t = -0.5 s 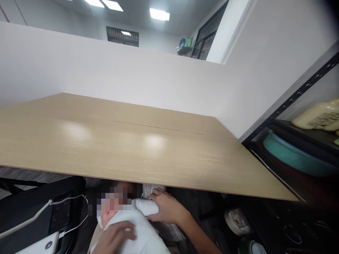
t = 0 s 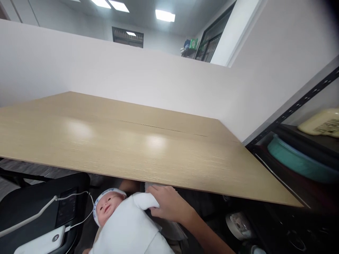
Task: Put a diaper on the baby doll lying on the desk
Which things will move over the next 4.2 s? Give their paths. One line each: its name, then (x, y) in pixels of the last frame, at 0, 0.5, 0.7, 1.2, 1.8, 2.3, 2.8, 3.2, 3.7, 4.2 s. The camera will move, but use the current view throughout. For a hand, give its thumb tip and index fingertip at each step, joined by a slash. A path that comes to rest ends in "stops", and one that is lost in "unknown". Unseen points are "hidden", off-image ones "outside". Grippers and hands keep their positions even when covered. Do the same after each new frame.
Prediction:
baby doll in white outfit: (131, 236) (144, 229) (151, 193) (154, 174) (154, 157) (155, 131) (156, 122) stops
right hand: (153, 208)/(148, 198) (179, 186)/(169, 178) (184, 170)/(179, 166) (184, 170)/(185, 165) (180, 157)/(181, 156) (175, 134)/(177, 133) (174, 127)/(175, 124) (180, 129)/(181, 127) (181, 129)/(180, 130) (182, 131)/(180, 130)

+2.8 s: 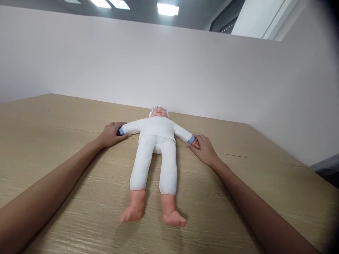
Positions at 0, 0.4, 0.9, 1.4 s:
left hand: (132, 134)/(128, 125) (118, 135)/(117, 129) (118, 134)/(116, 133) (114, 132)/(115, 133)
right hand: (187, 142)/(189, 137) (198, 147)/(199, 143) (200, 147)/(198, 147) (202, 151)/(198, 148)

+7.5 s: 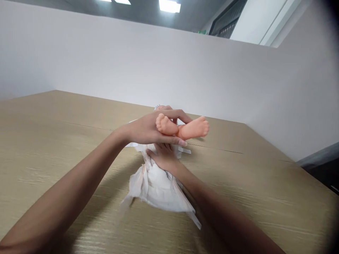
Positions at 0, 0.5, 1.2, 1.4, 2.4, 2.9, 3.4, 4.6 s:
baby doll in white outfit: (167, 123) (164, 123) (165, 133) (163, 133) (161, 146) stops
white diaper with orange print: (158, 176) (156, 170) (163, 178) (163, 178) (161, 173) (161, 204) (166, 160) (161, 155)
left hand: (186, 146)/(191, 130) (186, 149)/(191, 133) (159, 176)/(166, 158) (135, 176)/(148, 172) (146, 195)/(153, 177) (136, 210)/(141, 208) (155, 134)/(151, 140) (156, 126)/(149, 137)
right hand: (147, 149)/(152, 138) (164, 152)/(160, 153) (187, 168)/(177, 156) (195, 180)/(179, 171) (180, 186)/(168, 170) (192, 217)/(171, 200) (182, 143)/(178, 149) (175, 142)/(170, 129)

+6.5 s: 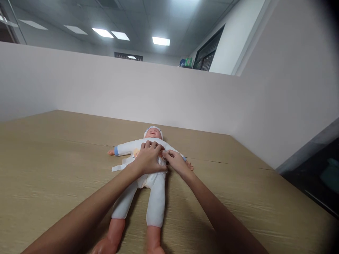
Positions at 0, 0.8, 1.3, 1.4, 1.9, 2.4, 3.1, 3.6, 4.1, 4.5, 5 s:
left hand: (166, 166)/(164, 151) (162, 159)/(161, 147) (125, 159)/(121, 160) (125, 162)/(120, 162) (122, 151)/(117, 160) (127, 146)/(121, 157) (134, 145)/(136, 154) (137, 149)/(136, 152) (131, 150)/(133, 151) (139, 188)/(132, 189) (145, 182)/(137, 186)
right hand: (161, 150)/(164, 157) (168, 165)/(162, 152) (160, 158)/(157, 147) (148, 152)/(146, 143) (132, 146)/(129, 145) (129, 155)/(131, 165) (138, 146)/(146, 153) (141, 146)/(147, 151) (148, 146)/(148, 143) (154, 197)/(153, 200) (153, 187)/(153, 191)

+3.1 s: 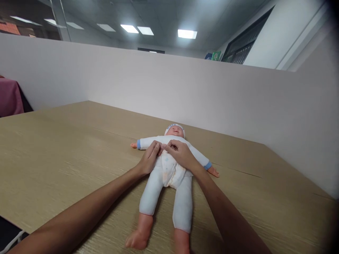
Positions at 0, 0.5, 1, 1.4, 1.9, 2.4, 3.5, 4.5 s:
left hand: (160, 142)/(160, 151) (162, 146)/(158, 150) (159, 148)/(160, 148) (164, 188)/(157, 187) (169, 183)/(161, 185) (167, 182)/(158, 180) (163, 176)/(159, 172) (165, 170)/(164, 172)
right hand: (164, 144)/(171, 152) (166, 145)/(171, 150) (176, 146)/(175, 142) (179, 201)/(178, 203) (177, 189)/(177, 193) (176, 189)/(183, 182) (174, 185)/(175, 186) (177, 184)/(177, 178)

